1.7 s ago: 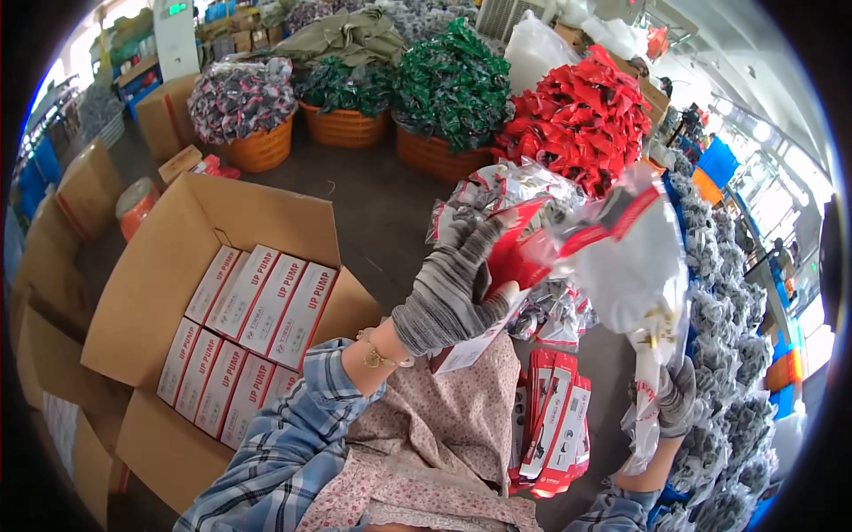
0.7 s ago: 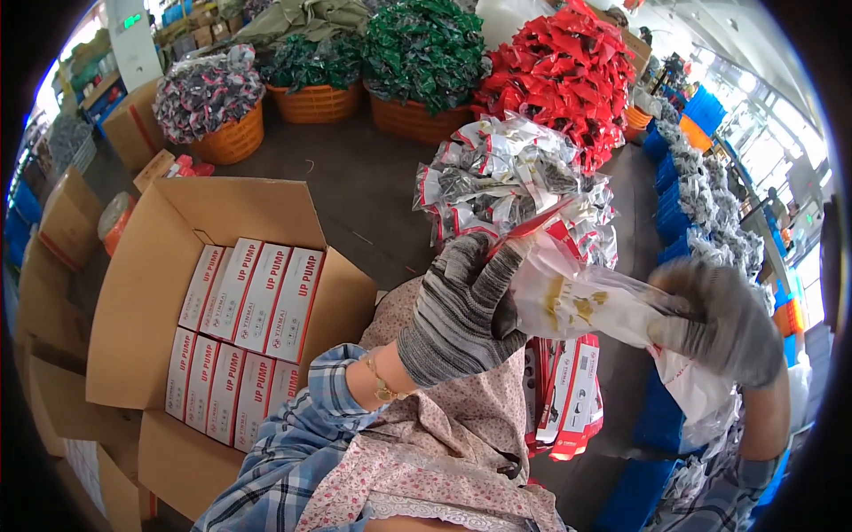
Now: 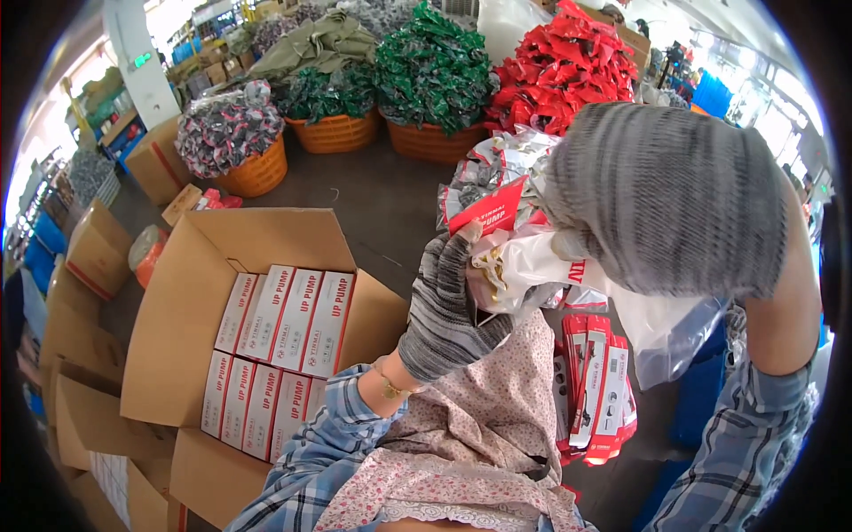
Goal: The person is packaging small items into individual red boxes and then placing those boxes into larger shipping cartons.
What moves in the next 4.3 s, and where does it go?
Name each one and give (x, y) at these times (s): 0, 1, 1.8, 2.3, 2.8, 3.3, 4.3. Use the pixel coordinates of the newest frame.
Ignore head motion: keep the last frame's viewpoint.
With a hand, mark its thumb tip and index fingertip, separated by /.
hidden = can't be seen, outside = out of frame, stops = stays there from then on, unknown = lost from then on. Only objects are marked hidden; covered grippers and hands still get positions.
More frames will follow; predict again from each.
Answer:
red and white pump box: (490, 259) (509, 234) (493, 271) (482, 263) (481, 282) (457, 275) (243, 321)
left hand: (523, 309)/(478, 225) (508, 317)/(498, 235) (493, 306)/(489, 259) (500, 313)/(488, 271) (513, 304)/(496, 269) (488, 323)/(458, 260) (234, 346)/(227, 342)
right hand: (600, 242)/(581, 196) (485, 282)/(467, 262) (508, 327)/(513, 268) (527, 311)/(515, 273) (521, 299)/(512, 260) (527, 319)/(496, 268) (621, 381)/(630, 374)

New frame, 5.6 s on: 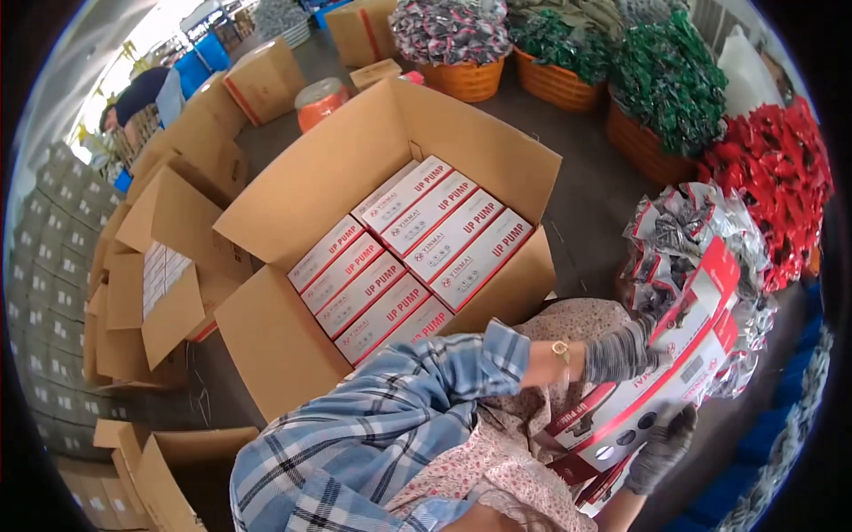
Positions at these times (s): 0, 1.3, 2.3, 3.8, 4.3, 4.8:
red and white pump box: (652, 386) (653, 419) (613, 412) (677, 296) (647, 264) (641, 277)
left hand: (621, 330)/(608, 326) (647, 437)/(694, 370) (630, 384)/(652, 341) (634, 286)/(650, 216) (602, 257)/(602, 224) (581, 238)/(577, 203)
right hand: (687, 417)/(699, 406) (727, 372)/(740, 358) (655, 394)/(669, 377) (635, 325)/(650, 291) (742, 210)/(747, 216) (752, 282)/(745, 292)

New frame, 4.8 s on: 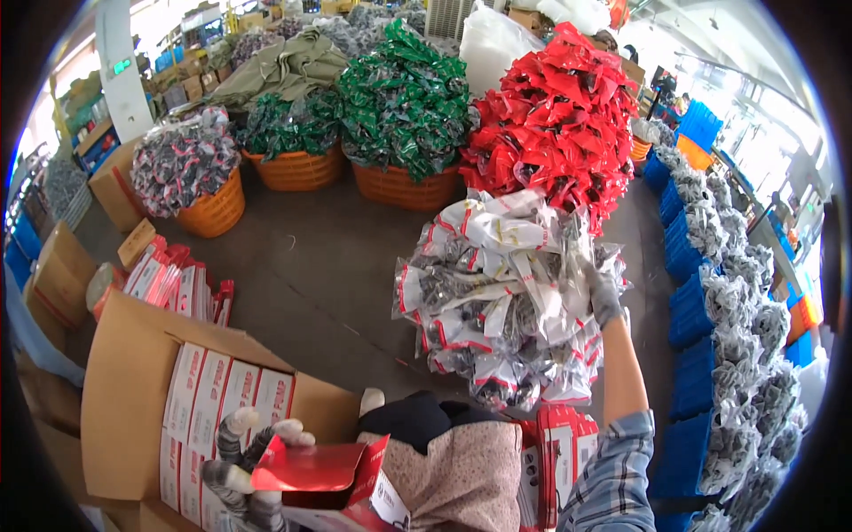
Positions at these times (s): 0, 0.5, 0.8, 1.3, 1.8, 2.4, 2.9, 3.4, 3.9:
red and white pump box: (333, 489) hidden (371, 519) (451, 427) (498, 480) (414, 456) (420, 480) (436, 474) (470, 444)
dark pump in clear plastic bag: (575, 266) (602, 271) (628, 272) (575, 418) (511, 481) hidden hidden hidden hidden
left hand: (253, 473)/(245, 423) outside/(273, 509) (402, 488)/(326, 452) (473, 482)/(403, 442) (517, 528)/(472, 481) (414, 491)/(374, 448) (412, 514)/(396, 498) outside/(401, 520) (443, 531)/(419, 528)
right hand: (580, 261)/(578, 275) (598, 289)/(598, 291) (648, 354)/(632, 354) (676, 510)/(696, 491) outside/(525, 503) (432, 473)/(421, 391) outside/(431, 496) outside/(445, 508) (484, 506)/(454, 472)

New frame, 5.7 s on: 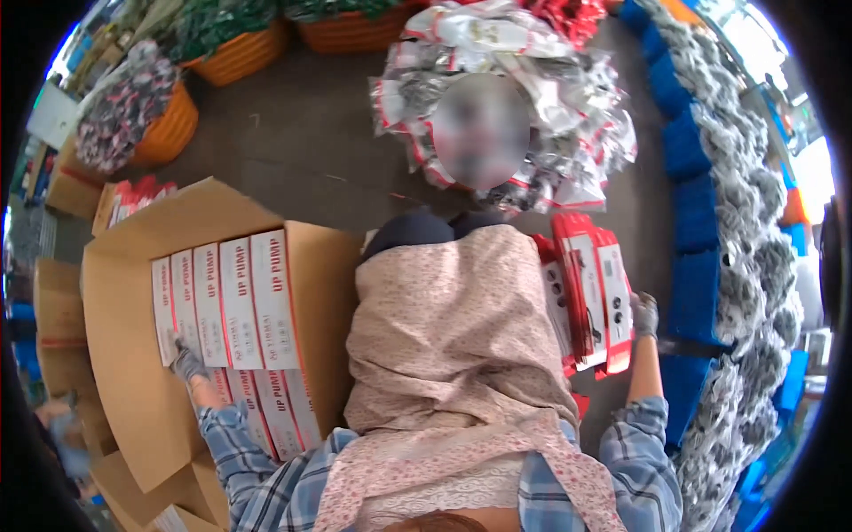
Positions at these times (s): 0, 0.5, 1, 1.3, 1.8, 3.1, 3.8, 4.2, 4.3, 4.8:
red and white pump box: (165, 309) (150, 322) stops
red and white pump box: (595, 293) (581, 253) (627, 144) (500, 239) (513, 294) (481, 378) (477, 385) (410, 318) (402, 312) (338, 272)
left hand: (172, 335)/(169, 333) (257, 359)/(259, 358) (408, 228)/(422, 238) (418, 286)/(377, 301) (515, 339)/(451, 273) (492, 375)/(468, 346) (484, 371)/(485, 331) (405, 348)/(376, 279) (375, 283)/(399, 242) (312, 340)/(227, 255)
right hand: (630, 295)/(638, 293) (655, 370)/(659, 361) (668, 243)/(662, 232) (580, 232)/(588, 196) (529, 254)/(540, 235) (534, 379)/(527, 319) (557, 346)/(520, 333) (467, 302)/(465, 270) (442, 307)/(440, 257) (441, 146)/(430, 107)

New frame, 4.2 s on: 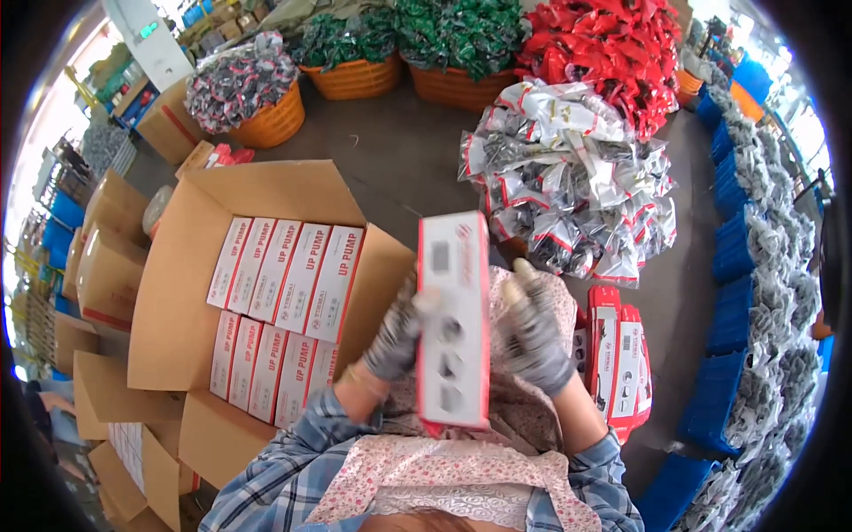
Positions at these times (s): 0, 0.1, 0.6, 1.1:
red and white pump box: (453, 323) (448, 314) (418, 206) (399, 217)
left hand: (439, 322)/(436, 271) (434, 263)/(461, 252) (390, 237)/(359, 185) (340, 251)/(315, 194)
right hand: (498, 306)/(504, 286) (478, 307)/(487, 269) (510, 193)/(509, 163) (582, 150)/(586, 143)

